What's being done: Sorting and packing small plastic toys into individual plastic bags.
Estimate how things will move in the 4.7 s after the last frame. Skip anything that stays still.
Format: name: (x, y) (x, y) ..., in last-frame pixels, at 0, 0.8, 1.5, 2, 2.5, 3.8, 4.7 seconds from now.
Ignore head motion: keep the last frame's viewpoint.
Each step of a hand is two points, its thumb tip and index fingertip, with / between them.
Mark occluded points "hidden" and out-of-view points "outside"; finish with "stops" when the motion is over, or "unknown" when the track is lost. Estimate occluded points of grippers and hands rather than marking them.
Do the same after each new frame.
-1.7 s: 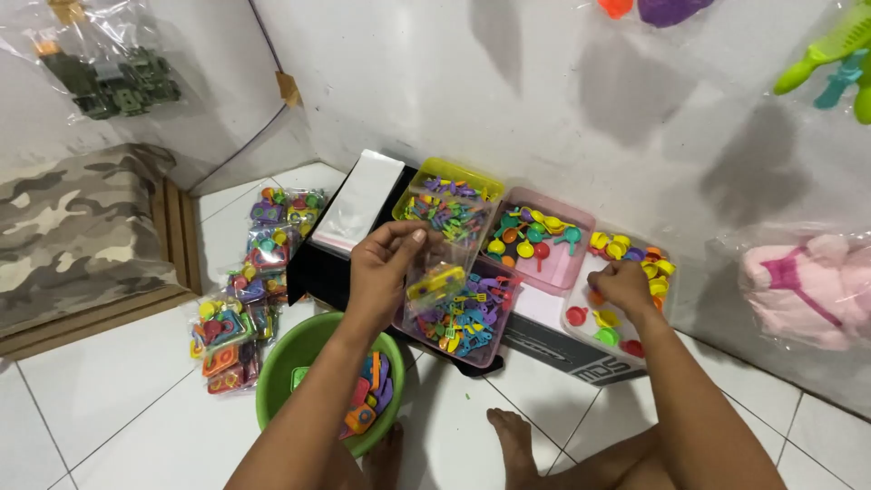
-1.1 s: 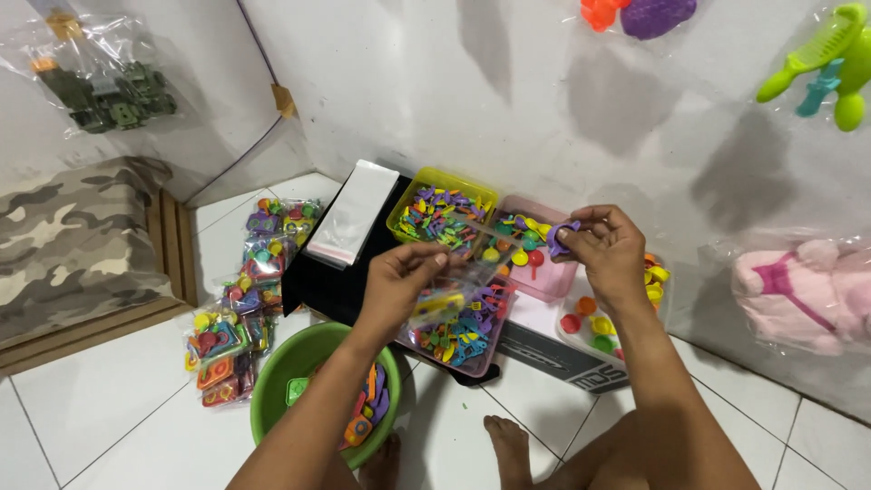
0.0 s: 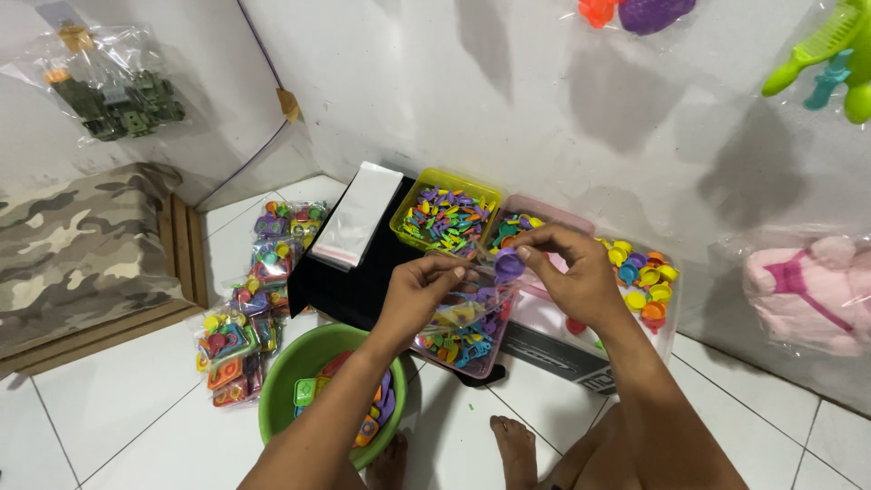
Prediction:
clear plastic bag with yellow toy stove: (465, 293) (467, 294) (471, 288) (489, 273) (476, 275) (487, 270) (490, 265)
purple toy pot: (508, 265) (491, 269) (489, 261) (509, 247) (488, 261) (497, 291) (506, 287)
left hand: (461, 273)/(467, 263) (461, 268)/(468, 261) (468, 286)/(463, 246) (480, 300)/(482, 284) (460, 254)/(466, 244) (486, 299)/(482, 292) (472, 271)/(472, 257)
right hand: (524, 251)/(517, 246) (516, 254)/(507, 235) (499, 260)/(507, 248) (517, 244)/(526, 231) (502, 251)/(508, 246) (514, 245)/(514, 240) (520, 240)/(518, 234)

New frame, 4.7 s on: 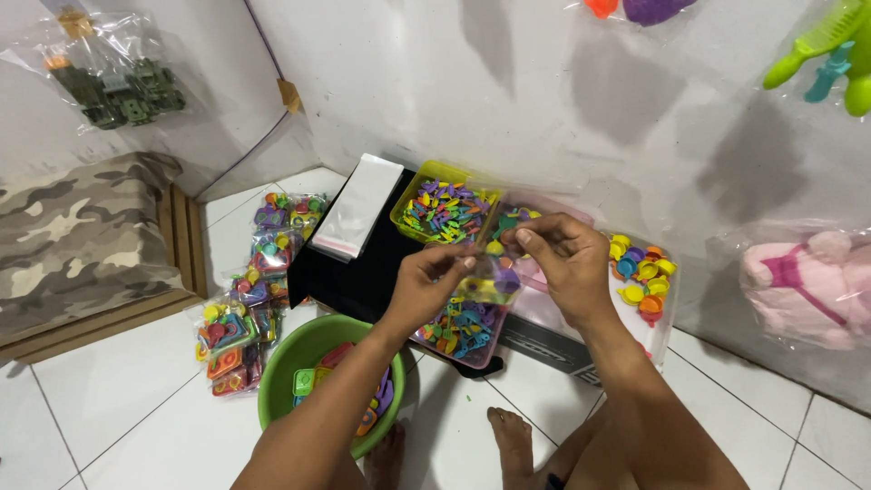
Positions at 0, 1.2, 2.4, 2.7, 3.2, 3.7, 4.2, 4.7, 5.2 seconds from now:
clear plastic bag with yellow toy stove: (490, 259) (438, 250) (443, 244) (450, 249) (471, 263) stops
purple toy pot: (506, 282) (449, 271) (452, 271) (454, 275) (464, 290) (470, 291) (475, 291) (477, 286) (479, 282)
red toy frying pan: hidden hidden hidden (552, 235) (568, 198) (534, 219) (502, 230) (482, 263) (482, 256)
left hand: (472, 265)/(472, 251) (423, 246)/(428, 235) (428, 240)/(433, 233) (431, 245)/(437, 239) (451, 260)/(454, 255) (458, 261)/(462, 257) (462, 258)/(465, 255) (456, 253)/(462, 249) (461, 266)/(462, 240)
right hand: (521, 234)/(519, 228) (528, 266)/(527, 268) (538, 252)/(541, 247) (553, 236)/(552, 229) (580, 193)/(593, 184) (543, 213)/(546, 203) (540, 209)/(525, 214) (505, 274)/(501, 235) (491, 263)/(492, 246)

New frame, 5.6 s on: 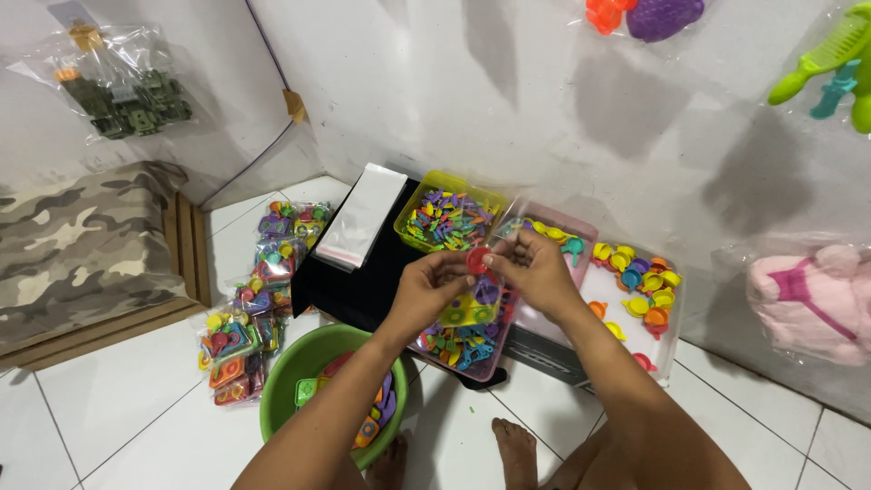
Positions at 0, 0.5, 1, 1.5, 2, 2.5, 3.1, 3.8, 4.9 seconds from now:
clear plastic bag with yellow toy stove: (482, 269) (468, 257) (467, 261) (468, 261) (459, 260) (455, 260) (467, 263) (462, 264) (452, 255)
red toy frying pan: (479, 260) (469, 250) (466, 250) (464, 247) (455, 244) (455, 243) (464, 252) (454, 267) (452, 274)
left hand: (475, 285)/(472, 257) (463, 269)/(461, 252) (465, 271)/(457, 252) (463, 268)/(457, 249) (452, 254)/(450, 243) (452, 253)/(442, 233) (457, 245)/(458, 232) (456, 248)/(453, 234) (457, 253)/(448, 240)
right hand: (486, 260)/(495, 250) (484, 272)/(485, 249) (479, 278)/(483, 255) (475, 287)/(478, 259) (483, 283)/(480, 258) (466, 289)/(475, 258) (472, 287)/(471, 270) (467, 292)/(471, 279) (471, 284)/(471, 273)

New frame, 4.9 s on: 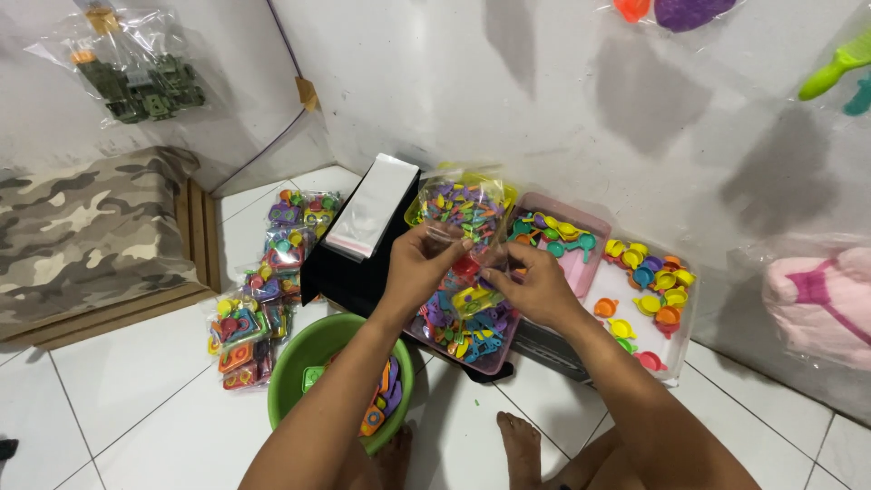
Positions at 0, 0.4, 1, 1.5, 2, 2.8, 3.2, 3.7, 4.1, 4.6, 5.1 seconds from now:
clear plastic bag with yellow toy stove: (467, 248) (471, 248) (474, 246) (480, 235) (491, 235) (494, 253) (480, 250) (420, 225) (404, 218) (395, 213) (421, 238)
purple toy pot: hidden hidden hidden hidden (499, 268) (504, 269) (487, 273) (426, 247) (415, 240) (400, 234) (428, 255)
red toy frying pan: (465, 267) (469, 266) (472, 269) (473, 265) (473, 269) (477, 271) (461, 270) (404, 257) (394, 249) (381, 246) (406, 266)
left hand: (472, 246)/(462, 233) (471, 245)/(469, 246) (475, 249)/(471, 250) (477, 248)/(475, 248) (473, 257)/(473, 250) (471, 245)/(476, 232) (463, 236)/(465, 224) (395, 215)/(397, 211) (382, 211)/(384, 207) (372, 208)/(375, 204) (402, 221)/(406, 218)
right hand: (485, 278)/(485, 267) (487, 273)/(488, 263) (492, 268)/(493, 257) (492, 261)/(494, 249) (495, 260)/(496, 249) (512, 242)/(509, 234) (518, 251)/(520, 221) (536, 256)/(535, 246) (481, 241)/(474, 237) (477, 226)/(472, 224) (499, 217)/(505, 200)

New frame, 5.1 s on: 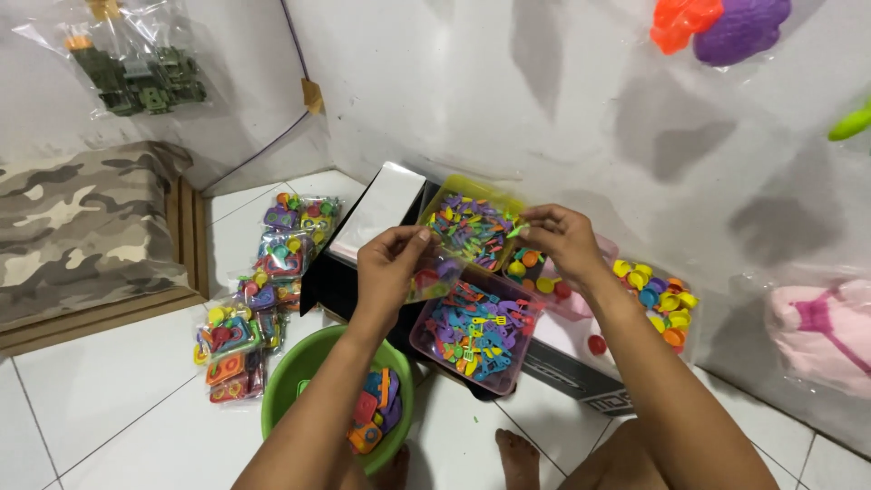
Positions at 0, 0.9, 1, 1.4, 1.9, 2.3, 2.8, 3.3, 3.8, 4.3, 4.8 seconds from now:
clear plastic bag with yellow toy stove: (442, 252) (473, 266) (476, 265) (488, 270) (499, 286) (501, 288) (503, 291) (506, 292) (505, 297) (501, 307) (508, 305)
purple toy pot: (449, 269) (477, 282) (477, 282) hidden hidden hidden hidden hidden hidden hidden hidden
red toy frying pan: (426, 279) (456, 290) (456, 290) hidden hidden hidden hidden hidden hidden hidden hidden
small green toy utensils: (516, 230) (510, 253) (511, 259) (544, 247) (584, 226) (556, 244) (545, 248) (538, 252) (531, 270) (524, 280) (516, 282)
left hand: (425, 233)/(427, 230) (454, 245)/(457, 242) (457, 248)/(459, 245) (467, 255)/(466, 251) (487, 277)/(487, 272) (486, 278)/(487, 275) (487, 280)/(490, 277) (496, 282)/(497, 278) (500, 288)/(504, 279) (514, 288)/(517, 260) (505, 279)/(505, 284)
right hand: (517, 234)/(522, 216) (525, 261)/(522, 240) (525, 262)/(523, 246) (552, 252)/(543, 233) (595, 229)/(587, 218) (558, 252)/(558, 234) (554, 256)/(549, 239) (550, 263)/(546, 238) (544, 269)/(540, 248) (538, 279)/(533, 262) (531, 282)/(523, 272)

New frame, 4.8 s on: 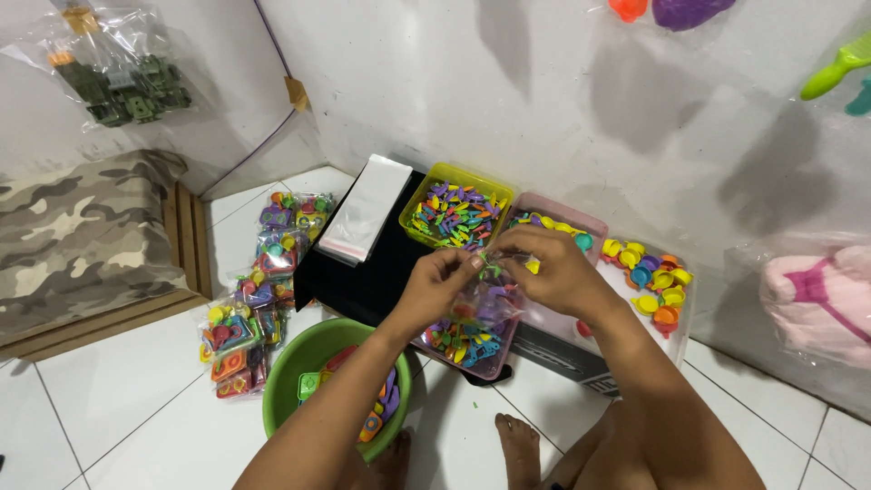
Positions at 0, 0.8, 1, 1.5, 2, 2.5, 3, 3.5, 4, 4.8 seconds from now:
clear plastic bag with yellow toy stove: (483, 290) (482, 272) (481, 273) (483, 271) (480, 273) (483, 269) (482, 274) (475, 284) (474, 275) (486, 267)
purple toy pot: hidden hidden hidden hidden hidden hidden hidden hidden (483, 297) (501, 294)
small green toy utensils: (490, 267) (482, 241) (481, 243) (485, 240) (486, 247) (485, 243) (482, 244) (481, 254) (480, 246) (486, 272)
left hand: (480, 265)/(482, 270) (467, 249)/(470, 240) (465, 242)/(479, 238) (468, 241)/(479, 233) (466, 242)/(479, 235) (469, 241)/(481, 232) (485, 250)/(483, 233) (477, 248)/(474, 238) (467, 240)/(468, 232) (489, 310)/(480, 244)
right hand: (504, 265)/(494, 256) (510, 245)/(514, 215) (508, 248)/(511, 215) (495, 254)/(505, 208) (497, 257)/(499, 235) (500, 247)/(503, 221) (499, 245)/(504, 216) (487, 260)/(490, 244) (494, 251)/(493, 228) (509, 242)/(516, 215)

